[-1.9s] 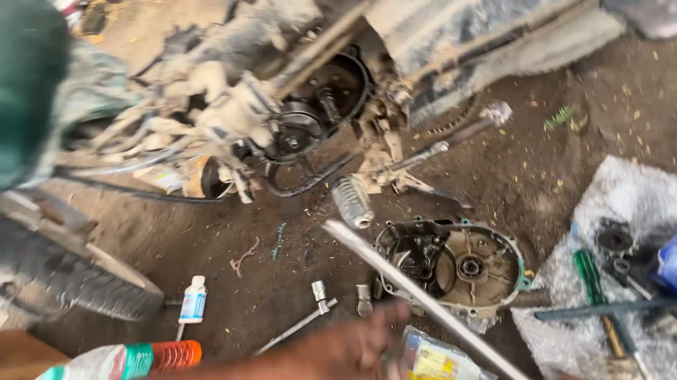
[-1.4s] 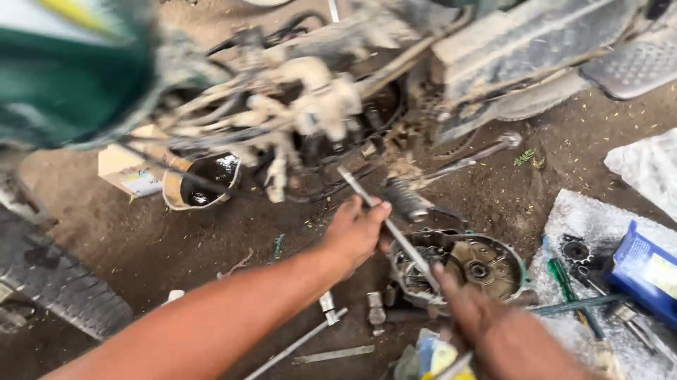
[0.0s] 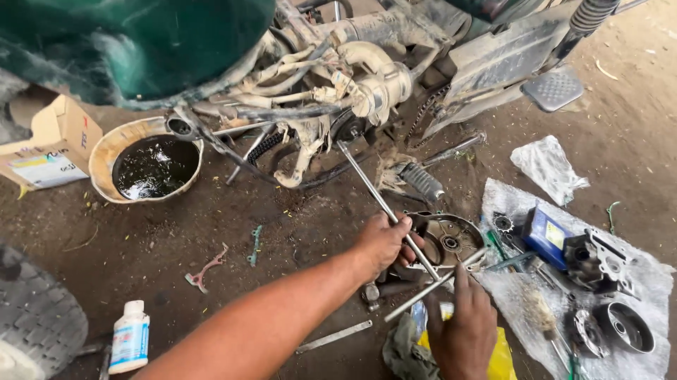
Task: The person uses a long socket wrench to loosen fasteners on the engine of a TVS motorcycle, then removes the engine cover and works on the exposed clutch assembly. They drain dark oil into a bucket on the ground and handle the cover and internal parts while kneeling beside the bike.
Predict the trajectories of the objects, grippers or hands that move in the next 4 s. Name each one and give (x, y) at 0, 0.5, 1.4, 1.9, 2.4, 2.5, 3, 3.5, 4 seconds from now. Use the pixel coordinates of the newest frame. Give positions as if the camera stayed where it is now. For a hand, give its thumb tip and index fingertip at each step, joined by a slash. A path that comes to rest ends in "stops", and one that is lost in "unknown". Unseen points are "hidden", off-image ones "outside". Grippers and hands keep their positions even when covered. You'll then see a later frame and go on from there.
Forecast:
long steel T-handle socket wrench: (394, 220) (396, 224) (395, 226) (395, 222) (394, 221) (390, 218) (397, 223) (415, 192) (417, 203)
left hand: (407, 221)/(407, 224) (399, 211)/(398, 215) (393, 203)/(397, 213) (399, 209)/(408, 221) (400, 207)/(405, 216) (397, 208)/(402, 215) (398, 208)/(396, 206) (411, 177)/(411, 176) (437, 204)/(437, 207)
right hand: (454, 287)/(452, 295) (496, 303)/(477, 309) (443, 293)/(450, 277) (460, 279)/(455, 269) (451, 296)/(446, 297) (450, 294)/(447, 288) (436, 284)/(429, 268) (461, 255)/(458, 230) (492, 267)/(472, 280)

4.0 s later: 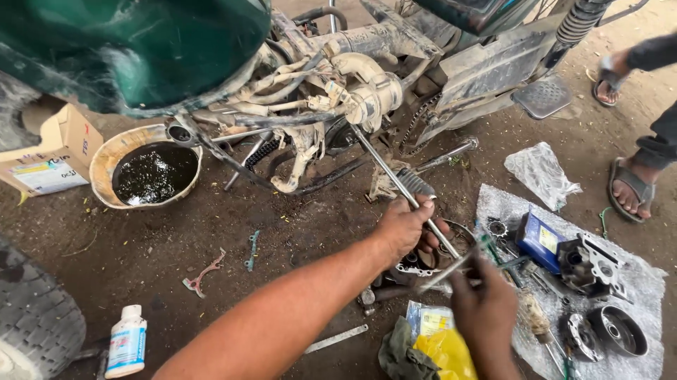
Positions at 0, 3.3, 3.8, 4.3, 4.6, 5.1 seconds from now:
long steel T-handle socket wrench: (410, 198) (409, 209) (409, 214) (407, 222) (396, 217) (389, 217)
left hand: (429, 200)/(430, 203) (421, 205)/(422, 215) (412, 199)/(398, 213) (347, 166)/(343, 134) (349, 166)/(344, 139) (356, 160)/(370, 124)
right hand: (483, 260)/(463, 274) (446, 260)/(443, 256) (445, 247)/(426, 246) (425, 264)/(422, 243) (418, 265)/(417, 243) (420, 281)/(417, 255)

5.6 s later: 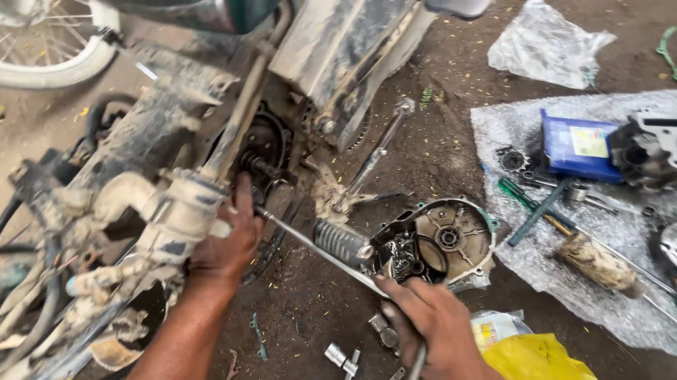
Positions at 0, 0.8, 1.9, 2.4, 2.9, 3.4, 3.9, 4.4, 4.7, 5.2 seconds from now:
long steel T-handle socket wrench: (338, 264) (333, 264) (348, 242) (336, 264) (338, 262) (340, 272) (331, 267) (333, 276) (342, 258) (344, 255)
left hand: (257, 217)/(235, 188) (267, 216)/(245, 183) (210, 191)/(227, 176) (213, 197)/(229, 182) (263, 201)/(230, 196) (268, 202)/(231, 193) (268, 197)/(235, 185) (263, 199)/(226, 179) (267, 196)/(220, 187) (269, 199)/(239, 191)
right hand: (393, 309)/(384, 281) (375, 308)/(373, 294) (419, 277)/(392, 263) (396, 352)/(381, 284) (380, 323)/(374, 287) (392, 331)/(387, 301) (379, 317)/(375, 300) (382, 340)/(378, 304) (411, 301)/(386, 278) (409, 304)/(405, 278)

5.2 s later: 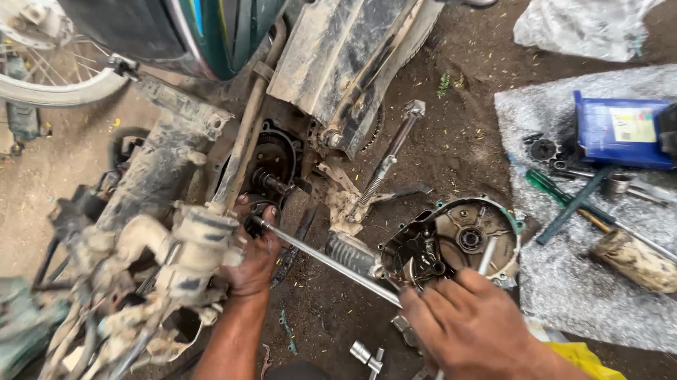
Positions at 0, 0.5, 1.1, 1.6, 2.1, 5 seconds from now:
long steel T-handle socket wrench: (344, 270) (357, 270) (345, 335) (333, 333) (333, 332) hidden
left hand: (269, 211)/(239, 206) (205, 233)/(228, 204) (266, 251)/(239, 228) (276, 246)/(248, 235) (265, 246)/(238, 227) (264, 248)/(258, 253)
right hand: (415, 321)/(409, 292) (400, 314)/(401, 290) (391, 367)/(381, 342) (390, 374)/(368, 337) (393, 379)/(372, 341) unknown

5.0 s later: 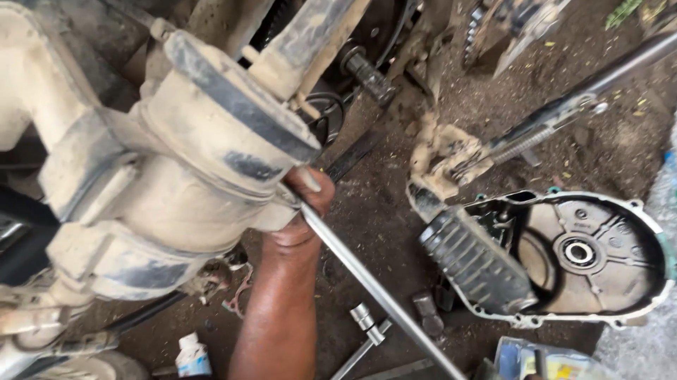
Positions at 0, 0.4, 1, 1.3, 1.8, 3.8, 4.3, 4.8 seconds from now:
long steel T-handle socket wrench: hidden (371, 301) (382, 316) outside outside (489, 364) stops
left hand: (262, 175)/(253, 182) (270, 163)/(246, 175) (284, 170)/(218, 155) (355, 264)/(277, 260) outside outside unknown

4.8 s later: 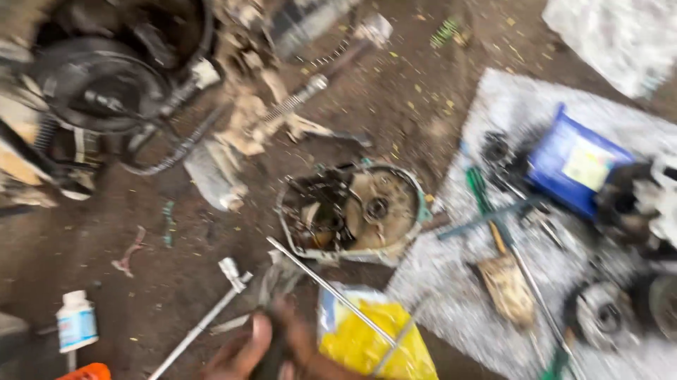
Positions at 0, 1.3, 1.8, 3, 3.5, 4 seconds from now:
grey-green rag: (274, 322) outside outside hidden hidden hidden
left hand: (260, 355)/(269, 341) outside/(74, 371) outside/(71, 353) (164, 354)/(187, 338) (186, 339)/(200, 332) (185, 335)/(205, 330)
right hand: (280, 345)/(268, 332) outside/(282, 363) (207, 335)/(207, 323) (205, 88)/(209, 70) (176, 100)/(191, 81) (178, 98)/(187, 73)

